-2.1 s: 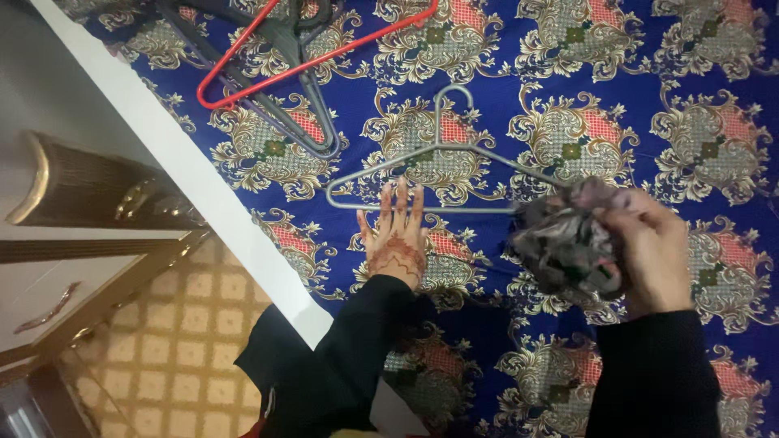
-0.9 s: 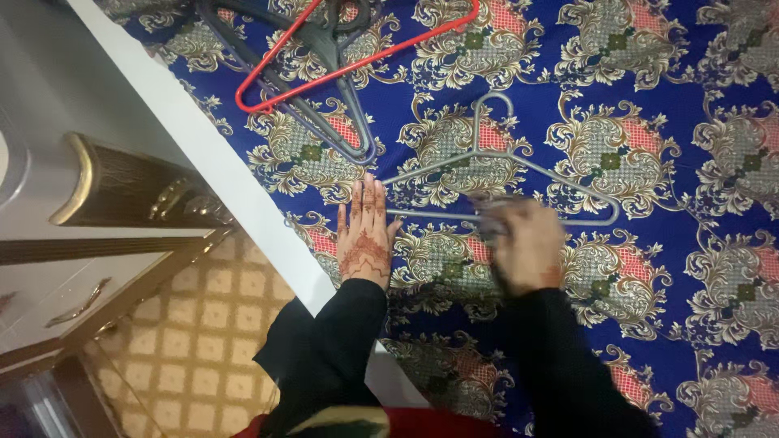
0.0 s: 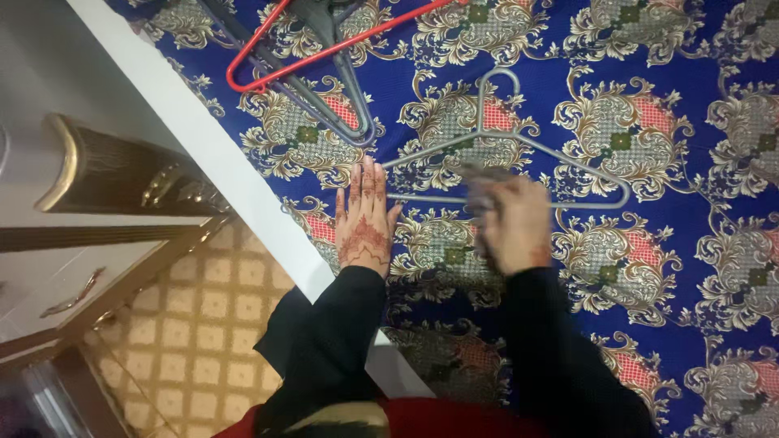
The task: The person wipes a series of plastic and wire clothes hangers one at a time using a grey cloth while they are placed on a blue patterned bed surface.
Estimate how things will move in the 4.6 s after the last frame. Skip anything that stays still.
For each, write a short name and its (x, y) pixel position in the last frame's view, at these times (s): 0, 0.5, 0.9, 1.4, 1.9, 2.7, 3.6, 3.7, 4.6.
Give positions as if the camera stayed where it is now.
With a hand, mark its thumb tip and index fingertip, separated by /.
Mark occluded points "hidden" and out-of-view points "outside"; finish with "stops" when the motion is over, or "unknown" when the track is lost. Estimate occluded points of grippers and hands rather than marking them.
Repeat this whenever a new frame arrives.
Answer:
grey patterned cloth: (489, 195) (416, 148) (479, 122) (524, 109) (557, 124) (567, 125) (530, 72) (533, 72) (571, 98)
left hand: (399, 204)/(376, 163) (399, 209)/(366, 162) (401, 205)/(365, 160) (466, 182)/(447, 126) (462, 186)/(449, 132) (465, 188)/(453, 133) stops
right hand: (494, 208)/(484, 190) (413, 175)/(403, 150) (480, 143)/(486, 131) (521, 143)/(518, 119) (548, 164)/(545, 138) (544, 162)/(544, 141) (507, 120)/(494, 80) (506, 129)/(496, 90) (579, 103)/(579, 89)

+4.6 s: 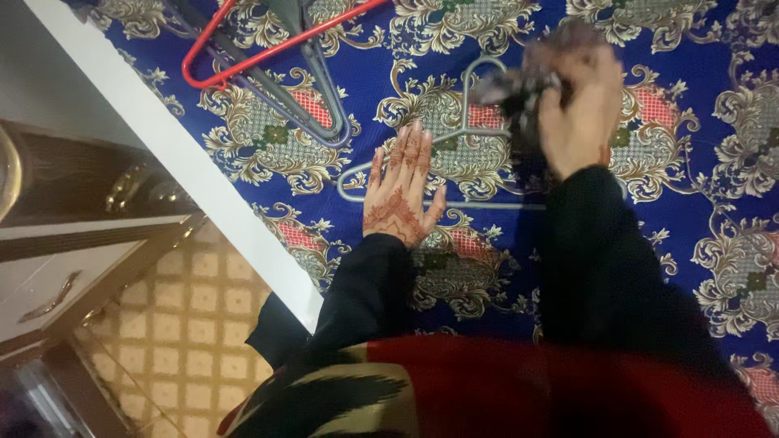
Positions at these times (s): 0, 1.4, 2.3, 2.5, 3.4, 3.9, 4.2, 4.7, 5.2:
light grey hanger: (466, 135) (456, 179) (678, 174) (758, 157) outside outside outside stops
red plastic hanger: (256, 30) (256, 30) (256, 30) (256, 30) (256, 30) (256, 30) (256, 30) (256, 30) outside
grey patterned cloth: (542, 83) (644, 16) (644, 16) (644, 16) (644, 16) (644, 16) (644, 16) (644, 16) (635, 94)
left hand: (441, 186)/(424, 131) (443, 259)/(407, 178) (602, 243)/(632, 157) (662, 224)/(723, 134) (731, 220)/(776, 117) (707, 230)/(761, 125) (697, 226)/(759, 139) (552, 160)/(576, 100) (409, 80)/(407, 66)
right hand: (556, 85)/(555, 69) (497, 258)/(558, 196) (653, 267)/(764, 245) (705, 259)/outside (748, 247)/outside (734, 253)/outside (744, 254)/outside (631, 179)/(742, 121) (569, 160)/(613, 138)

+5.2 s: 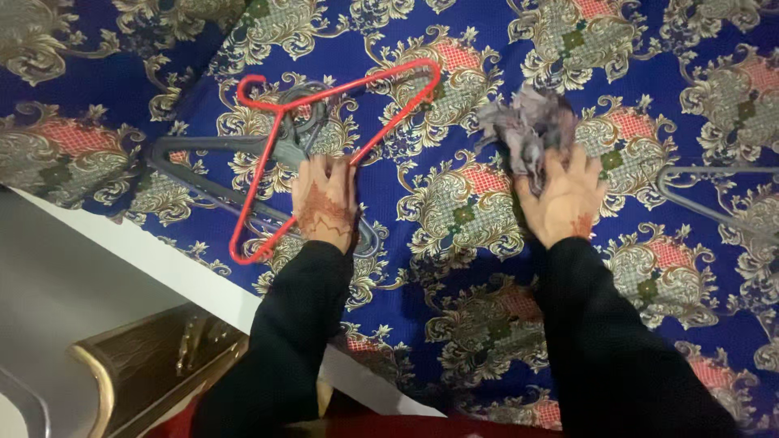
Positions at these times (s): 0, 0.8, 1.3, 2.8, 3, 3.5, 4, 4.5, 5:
red plastic hanger: (286, 113) (536, 179) (557, 182) stops
grey patterned cloth: (531, 129) (765, 235) (562, 249) (680, 263) (672, 260) (503, 220) (559, 215) (469, 189) (570, 164)
left hand: (351, 171)/(347, 160) (530, 273)/(547, 240) (464, 261)/(438, 201) (461, 250)/(435, 193) (455, 249)/(437, 196) (443, 254)/(433, 197) (441, 247)/(441, 194) (441, 238)/(430, 194) (443, 245)/(431, 195)
right hand: (519, 183)/(549, 153) outside/(775, 219) (520, 260)/(511, 242) (633, 284)/(642, 262) (621, 268)/(632, 255) (467, 261)/(459, 238) (541, 244)/(542, 220) (440, 230)/(438, 202) (550, 188)/(560, 158)

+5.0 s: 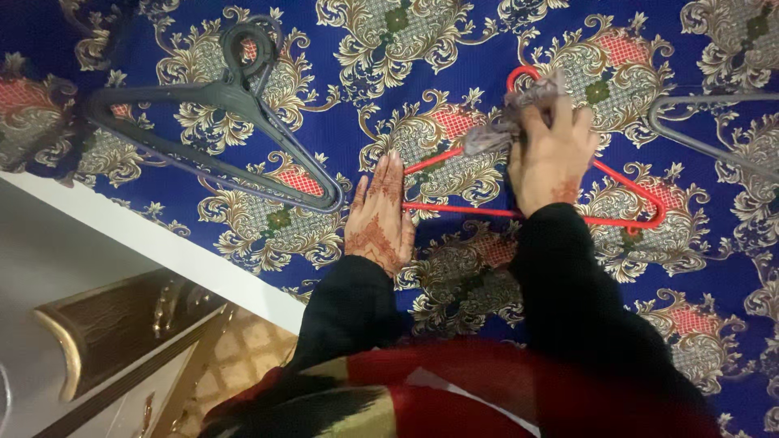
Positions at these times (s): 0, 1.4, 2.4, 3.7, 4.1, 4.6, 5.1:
red plastic hanger: (526, 131) (518, 138) (526, 132) (515, 141) (514, 134) (510, 141) (520, 129)
grey patterned cloth: (521, 116) (533, 130) (560, 137) (502, 116) (521, 148) (491, 118) (528, 206)
left hand: (400, 214)/(382, 160) (491, 200)/(459, 134) (495, 214)/(459, 139) (487, 221)/(446, 142) (489, 216)/(448, 138) (482, 217)/(445, 143) (488, 216)/(454, 136)
right hand: (515, 144)/(525, 109) (534, 159)/(554, 117) (535, 162)/(554, 120) (497, 140)/(496, 91) (535, 157)/(519, 142) (490, 149)/(482, 111) (537, 230)/(518, 214)

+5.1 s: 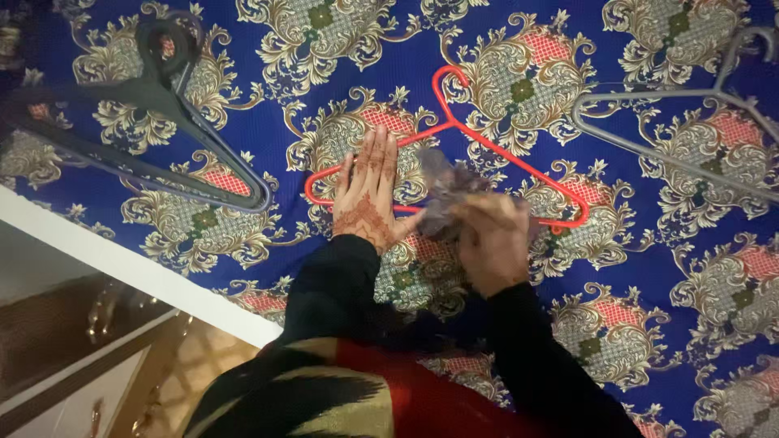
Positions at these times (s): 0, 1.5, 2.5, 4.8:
red plastic hanger: (452, 127) (470, 88) (443, 102) hidden
grey patterned cloth: (463, 201) (487, 217) (554, 192) (494, 120)
left hand: (427, 211)/(389, 134) (466, 139)/(428, 102) (396, 199)/(371, 146) unknown
right hand: (471, 224)/(454, 208) (472, 165)/(484, 143) (574, 181)/(590, 157) (505, 137)/(503, 110)

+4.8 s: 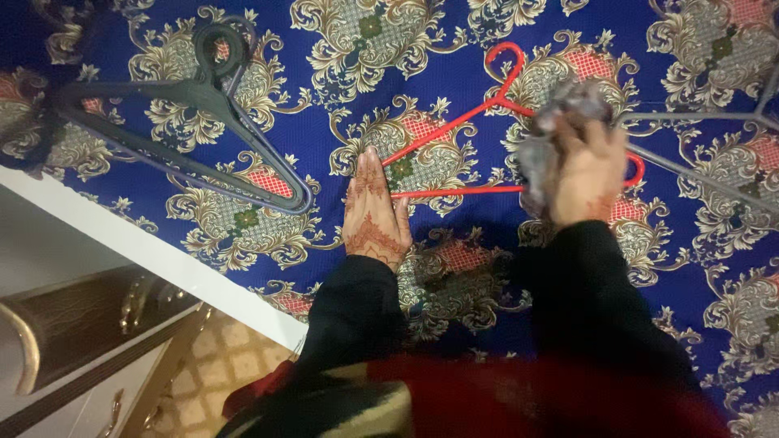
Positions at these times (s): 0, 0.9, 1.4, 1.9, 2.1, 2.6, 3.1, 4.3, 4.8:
red plastic hanger: hidden hidden (515, 101) (529, 120) (510, 143) (517, 158) (709, 169) (753, 69) (704, 55)
grey patterned cloth: (562, 136) (507, 50) (523, 243) (606, 312) (594, 345) stops
right hand: (555, 152)/(556, 124) (479, 116)/(485, 62) (487, 260)/(493, 235) (437, 242)/(449, 203) (421, 265)/(426, 231) (394, 272)/(393, 246) outside outside (778, 213)/(766, 225)

